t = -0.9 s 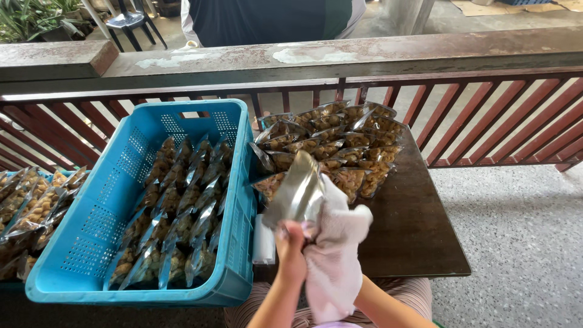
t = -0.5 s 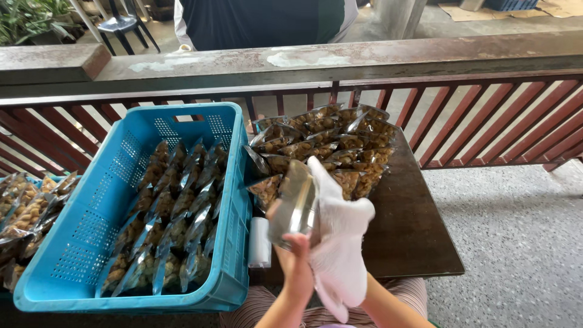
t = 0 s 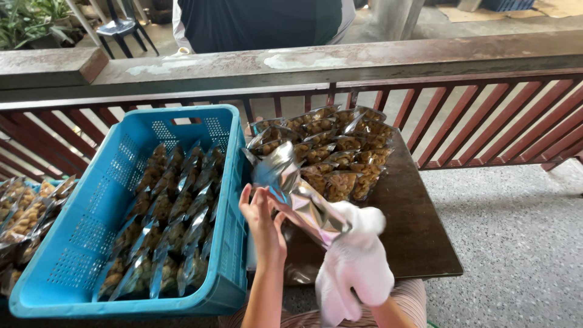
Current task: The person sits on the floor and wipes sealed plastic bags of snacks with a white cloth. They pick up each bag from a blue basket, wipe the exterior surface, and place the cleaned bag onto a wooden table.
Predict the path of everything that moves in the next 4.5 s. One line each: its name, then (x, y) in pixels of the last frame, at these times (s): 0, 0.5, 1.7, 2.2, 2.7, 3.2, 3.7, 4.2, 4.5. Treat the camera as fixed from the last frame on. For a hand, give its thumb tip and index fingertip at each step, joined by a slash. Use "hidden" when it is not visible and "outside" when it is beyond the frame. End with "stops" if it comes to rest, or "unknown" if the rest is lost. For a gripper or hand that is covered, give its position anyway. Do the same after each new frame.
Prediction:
white cloth: (355, 264) (363, 293) (381, 236) (353, 271) (437, 244) (409, 263) (441, 167) (409, 152) (420, 155)
clear and silver snack bag: (296, 195) (328, 218) (353, 217) (314, 210) (343, 225) (388, 225) (420, 127) (396, 117) (391, 117)
left hand: (259, 198)/(249, 189) (326, 240)/(319, 210) (366, 254)/(335, 209) (272, 227)/(291, 186) (307, 204)/(332, 196) (380, 200)/(382, 186) (324, 211)/(322, 200) (311, 209)/(312, 206) (353, 192)/(348, 179)
right hand: (346, 237)/(350, 217) (335, 216)/(346, 184) (356, 224)/(349, 207) (337, 252)/(342, 230) (415, 247)/(412, 219) (414, 210)/(405, 204) (440, 119)/(439, 122) (406, 113)/(413, 111) (436, 123)/(429, 131)

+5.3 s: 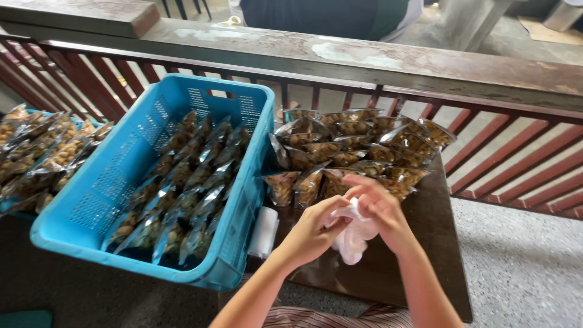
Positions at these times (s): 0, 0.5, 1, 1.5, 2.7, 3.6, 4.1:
white cloth: (353, 230) (296, 235) (315, 237) (308, 242) (370, 251) (390, 254) (374, 230)
clear and silver snack bag: hidden hidden hidden hidden (317, 257) (301, 263) (316, 275)
left hand: (349, 222)/(351, 214) (270, 157)/(278, 149) (240, 190)/(239, 184) (225, 172)/(227, 172) (312, 196)/(318, 200) (306, 210)/(308, 203) (319, 212)/(332, 205)
right hand: (369, 201)/(357, 194) (305, 212)/(294, 214) (311, 201)/(303, 198) (305, 208)/(299, 203) (345, 219)/(342, 212) (355, 222)/(354, 215) (334, 214)/(332, 206)

